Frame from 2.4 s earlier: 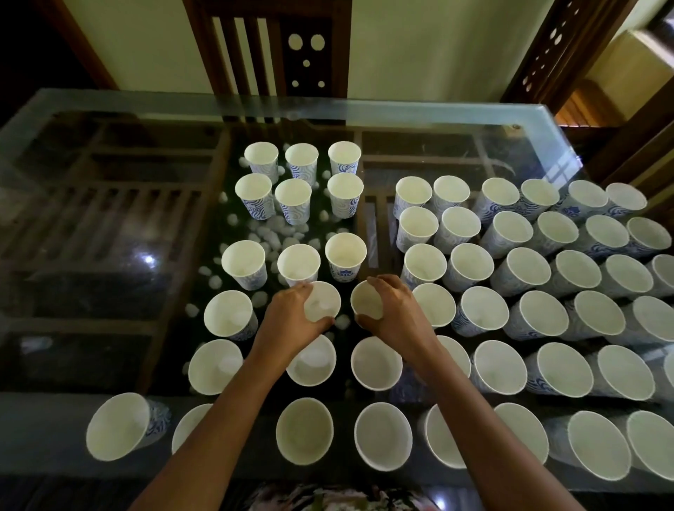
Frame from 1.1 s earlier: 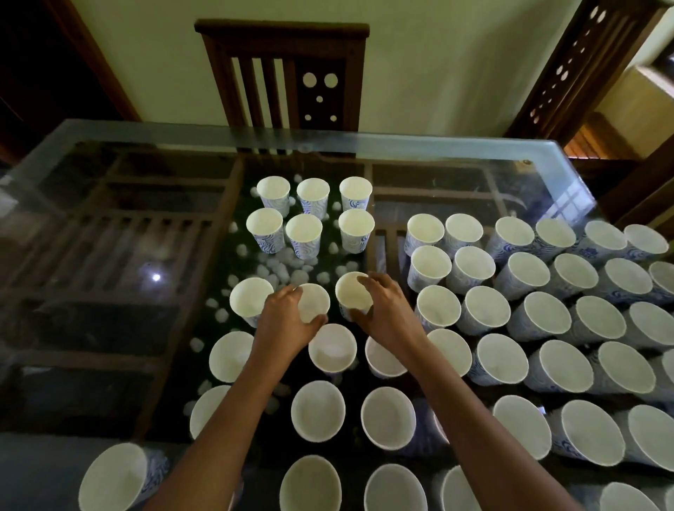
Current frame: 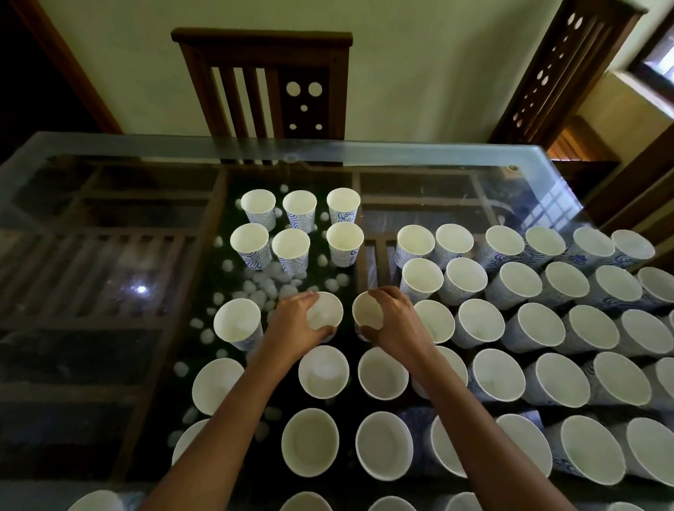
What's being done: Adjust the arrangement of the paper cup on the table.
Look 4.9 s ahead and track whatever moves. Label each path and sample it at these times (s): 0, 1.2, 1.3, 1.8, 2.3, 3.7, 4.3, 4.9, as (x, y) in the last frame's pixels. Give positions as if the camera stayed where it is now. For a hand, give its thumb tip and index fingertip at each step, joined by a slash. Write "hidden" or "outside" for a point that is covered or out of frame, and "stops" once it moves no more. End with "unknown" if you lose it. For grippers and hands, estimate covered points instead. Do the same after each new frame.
white paper cup with blue pattern: (370, 313) (383, 319) stops
white paper cup with blue pattern: (292, 251) (294, 247) (297, 244) (295, 243) (302, 248) (333, 266) stops
white paper cup with blue pattern: (344, 242) (344, 242) (344, 241) (340, 240) (350, 248) (371, 269) stops
left hand: (336, 324)/(317, 287) (320, 256)/(304, 229) (318, 247)/(302, 221) (312, 244)/(295, 220) (319, 251)/(302, 222) (348, 279)/(333, 242) (323, 197)/(305, 174) (314, 203)/(301, 186)
right hand: (359, 329)/(369, 288) (345, 258)/(350, 228) (340, 245)/(346, 216) (331, 244)/(338, 216) (339, 253)/(346, 225) (361, 280)/(366, 242) (336, 207)/(340, 179) (333, 211)/(335, 187)

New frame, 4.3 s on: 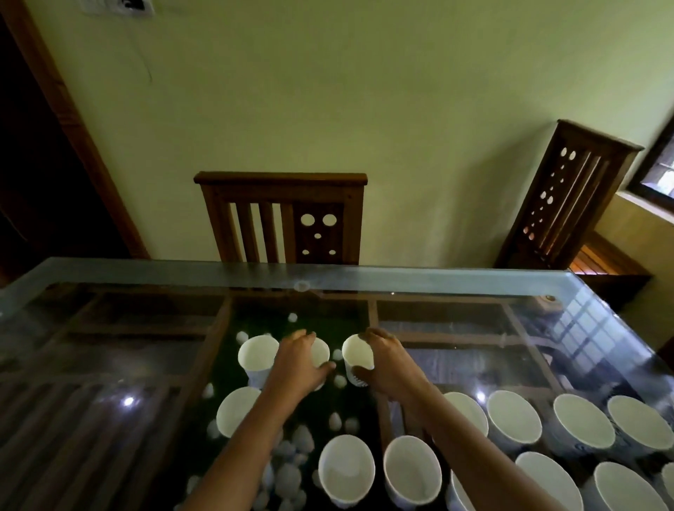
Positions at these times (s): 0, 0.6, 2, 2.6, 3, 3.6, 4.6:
white paper cup with blue pattern: (314, 357) (312, 352) (350, 400) (347, 409) (347, 409) (347, 409) (353, 405)
white paper cup with blue pattern: (359, 357) (357, 355) (392, 403) (400, 410) (400, 410) (400, 410) (393, 407)
left hand: (337, 353)/(316, 321) (325, 355)/(310, 331) (367, 415)/(354, 365) (375, 486)/(352, 438) (374, 491)/(349, 435) (375, 501)/(347, 445) (368, 412)/(344, 370)
right hand: (353, 366)/(357, 328) (348, 365)/(350, 332) (382, 417)/(385, 371) (401, 472)/(409, 414) (394, 499)/(400, 438) (396, 503)/(402, 442) (381, 418)/(391, 376)

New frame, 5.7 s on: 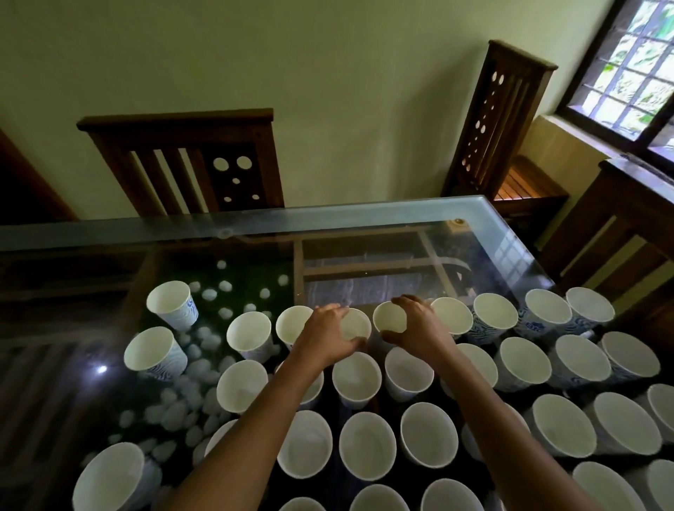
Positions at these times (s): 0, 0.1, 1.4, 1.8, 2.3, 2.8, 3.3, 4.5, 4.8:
white paper cup with blue pattern: (242, 387) (242, 387) (242, 387) (242, 387) (242, 387) (242, 387) (242, 387) (238, 452) (240, 451)
white paper cup with blue pattern: (305, 387) (305, 387) (305, 387) (305, 387) (305, 387) (305, 387) (305, 387) (299, 446) (298, 445)
white paper cup with blue pattern: (253, 388) (253, 388) (253, 388) (253, 388) (253, 388) (253, 388) (252, 382) (240, 393) (240, 393)
left hand: (365, 335)/(349, 298) (365, 338)/(349, 300) (283, 335)/(269, 310) (263, 340)/(241, 313) (263, 338)/(246, 314) (253, 363)/(237, 342) (256, 395)/(241, 373) (253, 474)/(230, 433) (251, 468)/(234, 426)
right hand: (381, 332)/(391, 294) (378, 334)/(390, 296) (313, 340)/(319, 302) (282, 340)/(291, 301) (281, 339)/(291, 301) (284, 359)/(295, 318) (286, 398)/(291, 354) (282, 476)/(292, 413) (284, 476)/(294, 416)

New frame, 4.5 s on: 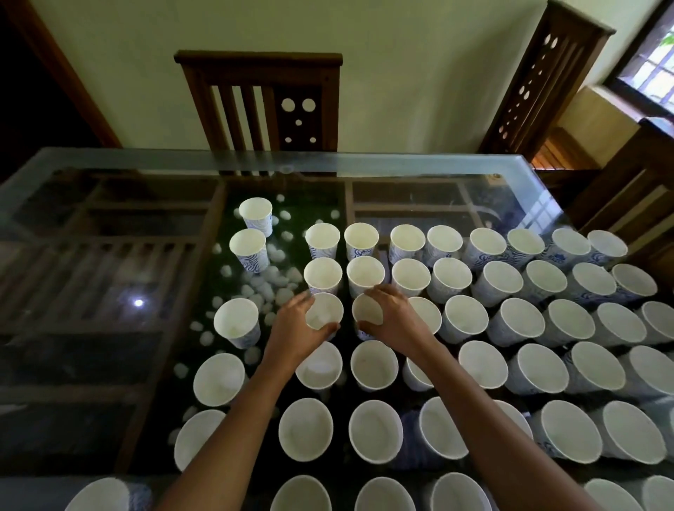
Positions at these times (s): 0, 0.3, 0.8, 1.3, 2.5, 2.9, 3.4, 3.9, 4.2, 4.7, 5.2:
white paper cup with blue pattern: (305, 429) (305, 429) (305, 429) (305, 429) (320, 431) (320, 432) (318, 437) (318, 437) (318, 437) (321, 433) (320, 431)
white paper cup with blue pattern: (300, 496) (300, 496) (300, 496) (300, 496) (300, 496) (300, 496) (303, 497) (319, 508) outside stops
white paper cup with blue pattern: (384, 497) (384, 497) (384, 497) (384, 497) (384, 497) (384, 497) (381, 506) outside outside stops
left hand: (337, 325)/(316, 302) (336, 320)/(320, 296) (334, 369)/(306, 338) (341, 384)/(318, 348) (349, 466)/(312, 394) (346, 474)/(307, 402) outside/(296, 454) outside/(310, 461) (335, 503)/(298, 437) (348, 461)/(306, 407) (341, 457)/(306, 409)
right hand: (359, 327)/(364, 291) (360, 328)/(365, 293) (359, 377)/(365, 333) (361, 384)/(368, 342) (364, 453)/(372, 395) (367, 464)/(378, 404) outside/(363, 481) outside/(374, 476) (372, 510)/(379, 449) (369, 461)/(378, 408) (371, 456)/(378, 405)

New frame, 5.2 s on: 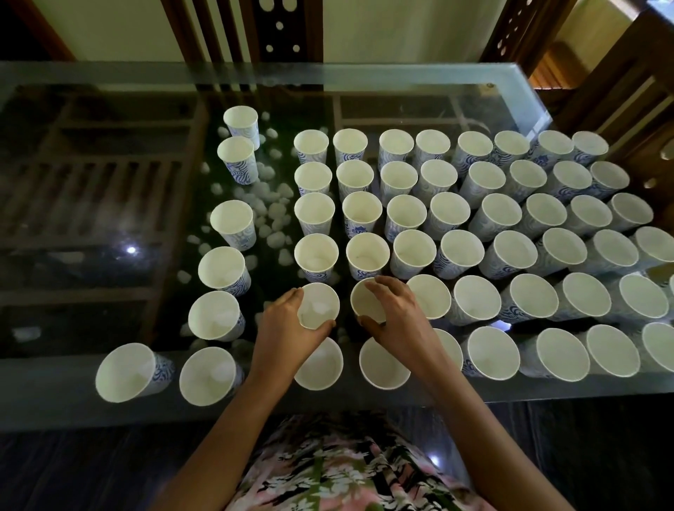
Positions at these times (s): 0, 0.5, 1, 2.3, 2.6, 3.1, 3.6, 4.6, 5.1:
white paper cup with blue pattern: (210, 376) (210, 376) (210, 376) (210, 376) (208, 379) (197, 379) (225, 373) (252, 376) (251, 376)
white paper cup with blue pattern: (132, 372) (132, 372) (132, 372) (132, 372) (134, 376) (136, 372) (170, 374) (190, 376) (191, 378)
left hand: (335, 320)/(303, 288) (324, 337)/(294, 302) (342, 385)/(306, 332) (203, 399)/(185, 369) (148, 390)/(125, 346) (143, 393)/(126, 340) (178, 400)/(168, 344) (205, 404)/(188, 349) (208, 395)/(185, 344)
right hand: (362, 320)/(367, 281) (364, 344)/(372, 303) (370, 386)/(375, 331) (250, 405)/(248, 352) (188, 409)/(204, 346) (175, 397)/(196, 341) (209, 389)/(226, 334) (240, 398)/(251, 337) (237, 397)/(256, 339)

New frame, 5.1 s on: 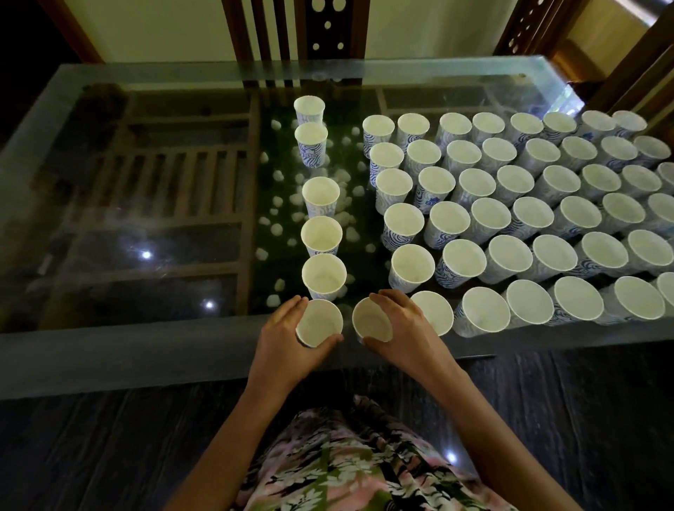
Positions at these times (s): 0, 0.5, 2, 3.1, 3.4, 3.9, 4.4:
white paper cup with blue pattern: (324, 277) (326, 278) (315, 274) (314, 280) (314, 279) (322, 290) (322, 290)
white paper cup with blue pattern: (321, 236) (321, 236) (344, 247) (358, 275) (359, 273) (369, 280) (369, 280)
white paper cup with blue pattern: (320, 196) (320, 196) (320, 196) (320, 196) (320, 196) (321, 198) (311, 180)
left hand: (338, 336)/(307, 296) (325, 294)/(309, 264) (329, 282)/(303, 245) (326, 294)/(301, 248) (327, 280)/(302, 241) (328, 207)/(308, 178) (319, 177)/(306, 159)
right hand: (361, 340)/(369, 290) (333, 291)/(337, 253) (336, 264)/(331, 219) (351, 293)/(347, 246) (351, 275)/(348, 233) (335, 202)/(334, 183) (319, 156)/(324, 137)

